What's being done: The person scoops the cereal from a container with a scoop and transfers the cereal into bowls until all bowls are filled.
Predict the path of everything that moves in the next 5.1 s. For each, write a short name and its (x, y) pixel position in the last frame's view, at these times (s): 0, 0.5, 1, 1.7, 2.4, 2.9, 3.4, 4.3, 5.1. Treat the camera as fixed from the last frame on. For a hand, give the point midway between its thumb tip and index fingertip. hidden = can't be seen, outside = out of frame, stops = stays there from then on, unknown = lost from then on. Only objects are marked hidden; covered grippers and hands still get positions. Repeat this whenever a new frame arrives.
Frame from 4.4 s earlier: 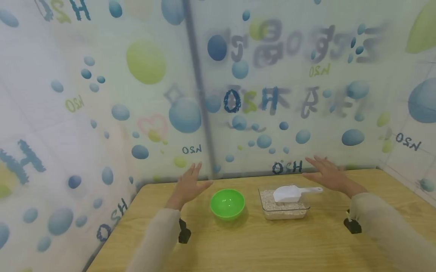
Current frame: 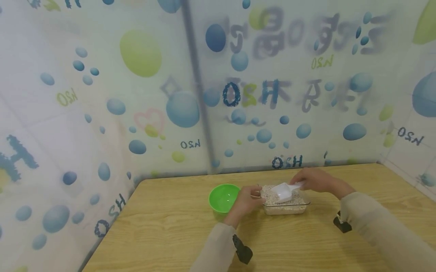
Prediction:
white plastic scoop: (284, 192) (283, 192) (288, 187) (277, 181) (255, 178) (244, 183) (239, 187) (232, 194) (231, 189)
left hand: (260, 194) (260, 195) (260, 195) (247, 186) (216, 183) (208, 192) (209, 198) stops
right hand: (291, 187) (291, 187) (298, 184) (288, 178) (265, 175) (254, 178) (249, 182) (239, 184) (239, 178)

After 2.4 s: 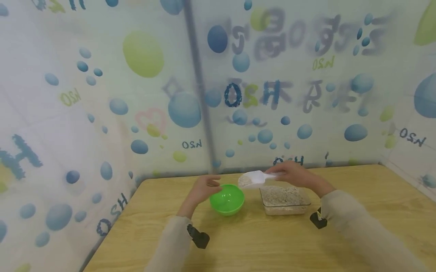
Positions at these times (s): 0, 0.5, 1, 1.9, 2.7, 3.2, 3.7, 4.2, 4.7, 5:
white plastic scoop: (256, 178) (244, 183) (240, 187) (233, 194) (232, 189) (239, 183) (256, 178) (281, 175) (293, 181) (296, 182)
left hand: (217, 183) (209, 192) (210, 197) (210, 197) (210, 198) (209, 197) (212, 190) (241, 190) (260, 194) (263, 196)
right hand: (266, 176) (255, 178) (250, 182) (240, 184) (240, 178) (248, 176) (266, 172) (291, 170) (302, 174) (304, 174)

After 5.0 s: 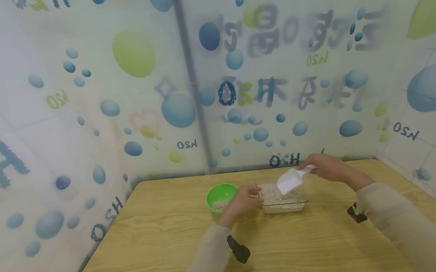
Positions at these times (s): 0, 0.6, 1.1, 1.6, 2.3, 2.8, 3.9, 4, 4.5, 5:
white plastic scoop: (292, 180) (293, 183) (287, 188) (284, 189) (282, 191) (284, 189) (265, 182) (262, 182) (246, 184) (239, 186)
left hand: (259, 195) (260, 196) (260, 196) (259, 196) (259, 196) (259, 196) (238, 188) (235, 188) (214, 188) (205, 195)
right hand: (300, 172) (297, 174) (293, 181) (291, 182) (289, 185) (295, 184) (276, 179) (273, 179) (256, 178) (247, 179)

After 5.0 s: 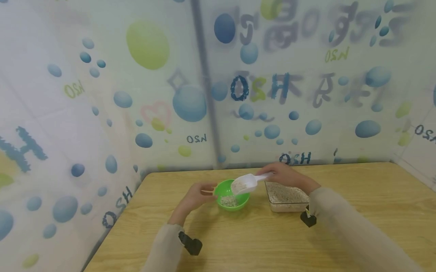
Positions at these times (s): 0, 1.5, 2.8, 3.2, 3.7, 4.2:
white plastic scoop: (248, 183) (241, 183) (280, 173) (297, 179) (304, 178) (304, 179)
left hand: (214, 190) (215, 194) (235, 189) (256, 191) (269, 192) (268, 193)
right hand: (257, 176) (247, 174) (287, 165) (304, 170) (311, 168) (308, 169)

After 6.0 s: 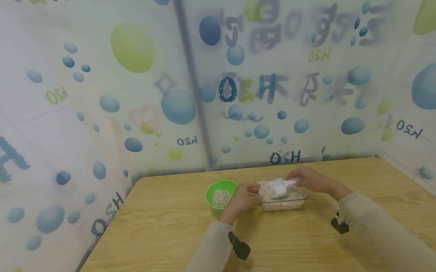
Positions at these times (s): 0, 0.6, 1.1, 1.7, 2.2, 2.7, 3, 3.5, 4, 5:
white plastic scoop: (279, 187) (281, 186) (283, 185) (283, 181) (270, 178) (256, 180) (250, 181) (247, 182) (245, 181) (239, 178)
left hand: (259, 192) (258, 192) (258, 192) (252, 190) (237, 187) (216, 187) (206, 188) (205, 194) stops
right hand: (287, 182) (291, 181) (293, 181) (294, 177) (281, 174) (265, 176) (259, 176) (256, 177) (252, 174) (245, 170)

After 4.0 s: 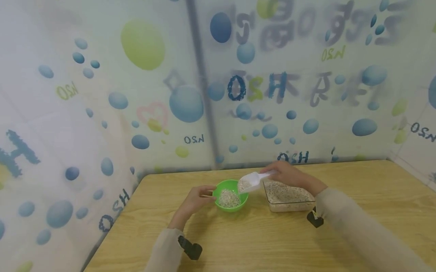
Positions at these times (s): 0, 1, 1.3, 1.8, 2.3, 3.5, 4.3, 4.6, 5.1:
white plastic scoop: (253, 181) (247, 178) (246, 183) (246, 184) (254, 177) (301, 179) (295, 185) (290, 188) (287, 190)
left hand: (212, 193) (213, 193) (212, 193) (212, 193) (211, 189) (266, 193) (266, 194) unknown
right hand: (261, 174) (253, 170) (251, 175) (250, 175) (261, 168) (306, 171) (300, 178) (296, 181) (296, 184)

